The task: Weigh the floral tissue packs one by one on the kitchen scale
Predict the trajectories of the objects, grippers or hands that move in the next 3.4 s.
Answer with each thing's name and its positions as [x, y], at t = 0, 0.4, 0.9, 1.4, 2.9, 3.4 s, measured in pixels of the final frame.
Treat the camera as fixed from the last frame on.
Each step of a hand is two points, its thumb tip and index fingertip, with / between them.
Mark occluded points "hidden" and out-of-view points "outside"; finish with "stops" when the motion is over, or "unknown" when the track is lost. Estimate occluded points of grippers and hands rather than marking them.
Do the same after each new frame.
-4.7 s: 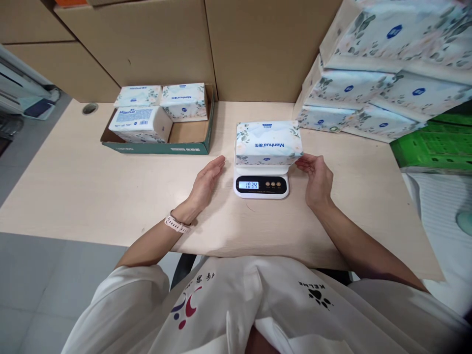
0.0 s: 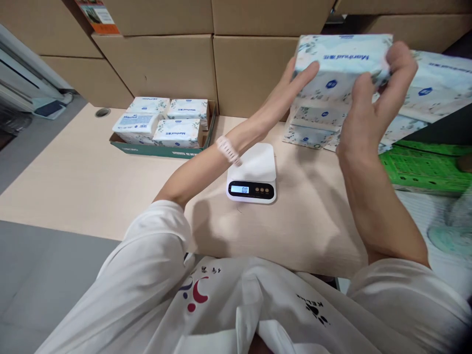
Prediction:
floral tissue pack: [343, 67] [258, 148] stops
left hand: [309, 68]/[315, 48] [241, 163]/[233, 135] [221, 161]/[216, 146] [212, 160]/[217, 152] stops
right hand: [356, 84]/[385, 48] [271, 167]/[275, 147] [297, 169]/[298, 154] [300, 164]/[290, 162] stops

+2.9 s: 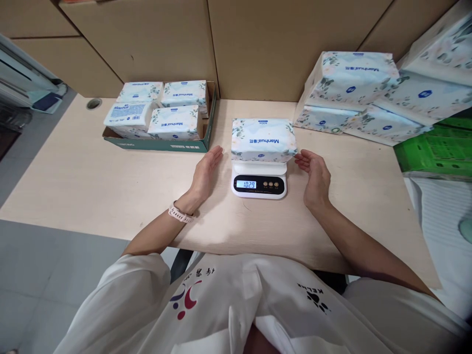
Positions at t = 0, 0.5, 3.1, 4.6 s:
floral tissue pack: [351, 79] [351, 79] [351, 79] [278, 129]
left hand: [212, 152]/[221, 144] [213, 152]/[222, 144] [154, 68]/[129, 54] [249, 138]/[252, 123]
right hand: [315, 155]/[300, 152] [314, 155]/[300, 152] [218, 87]/[219, 83] [313, 148]/[304, 133]

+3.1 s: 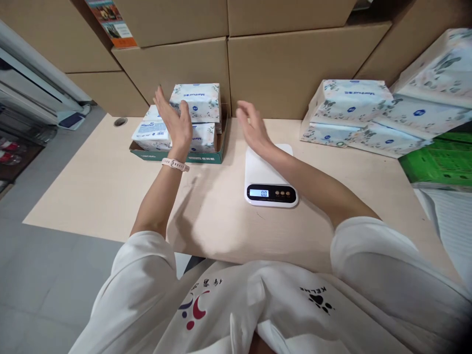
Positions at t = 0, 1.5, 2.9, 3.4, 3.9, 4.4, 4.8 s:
floral tissue pack: [350, 102] [292, 141] [277, 151] stops
left hand: [184, 92]/[163, 82] [266, 148]/[267, 136] [224, 162]/[234, 157] stops
right hand: [236, 107]/[235, 103] [325, 158]/[314, 145] [329, 157]/[310, 154] [329, 157]/[309, 154] [328, 157]/[308, 154] stops

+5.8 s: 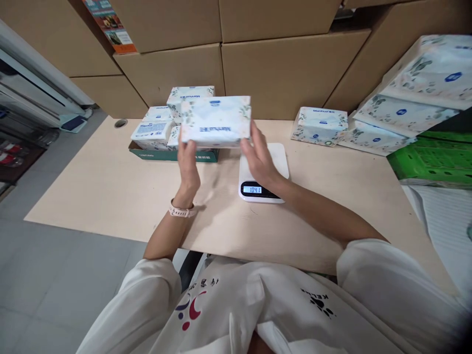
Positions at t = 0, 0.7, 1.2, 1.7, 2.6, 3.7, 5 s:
floral tissue pack: [216, 121] [188, 121] stops
floral tissue pack: [320, 126] [320, 126] [320, 126] [295, 113] [144, 104] stops
left hand: [192, 138]/[182, 124] [193, 130]/[175, 109] [294, 103]/[292, 109] [272, 114]/[282, 102] [221, 162]/[229, 162] [223, 164]/[230, 163] [226, 164]/[231, 164]
right hand: [241, 139]/[239, 118] [306, 132]/[300, 126] unknown

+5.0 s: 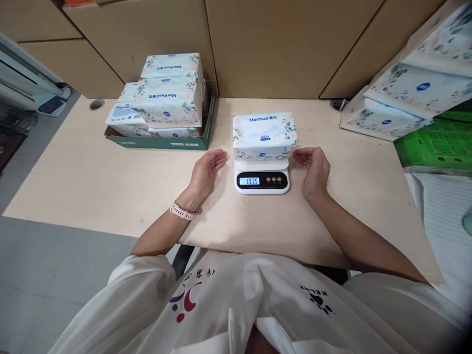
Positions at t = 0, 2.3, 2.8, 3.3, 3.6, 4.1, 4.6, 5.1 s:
floral tissue pack: [444, 37] [444, 37] outside [276, 120] [263, 137] stops
left hand: [215, 152]/[222, 152] outside unknown

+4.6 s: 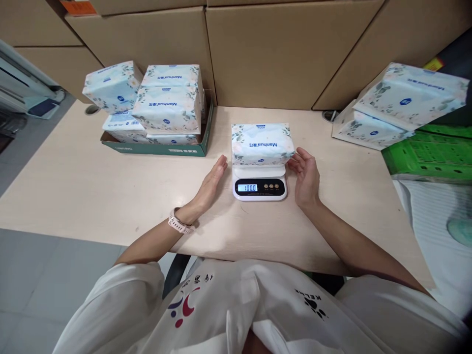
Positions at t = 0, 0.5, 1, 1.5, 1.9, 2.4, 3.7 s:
floral tissue pack: [262, 144] [262, 144] [262, 144] [262, 144] [262, 144] [262, 144] [249, 143]
left hand: [221, 164]/[224, 153] [221, 164]/[224, 153] [222, 164]/[224, 153] [222, 164]/[224, 153] [223, 164]/[225, 153] [222, 164]/[225, 153] [226, 161]/[229, 136]
right hand: [312, 156]/[296, 149] [311, 156]/[294, 149] [310, 156]/[293, 150] [309, 156]/[293, 151] [309, 156]/[292, 151] [309, 156]/[292, 151] [276, 168]/[276, 142]

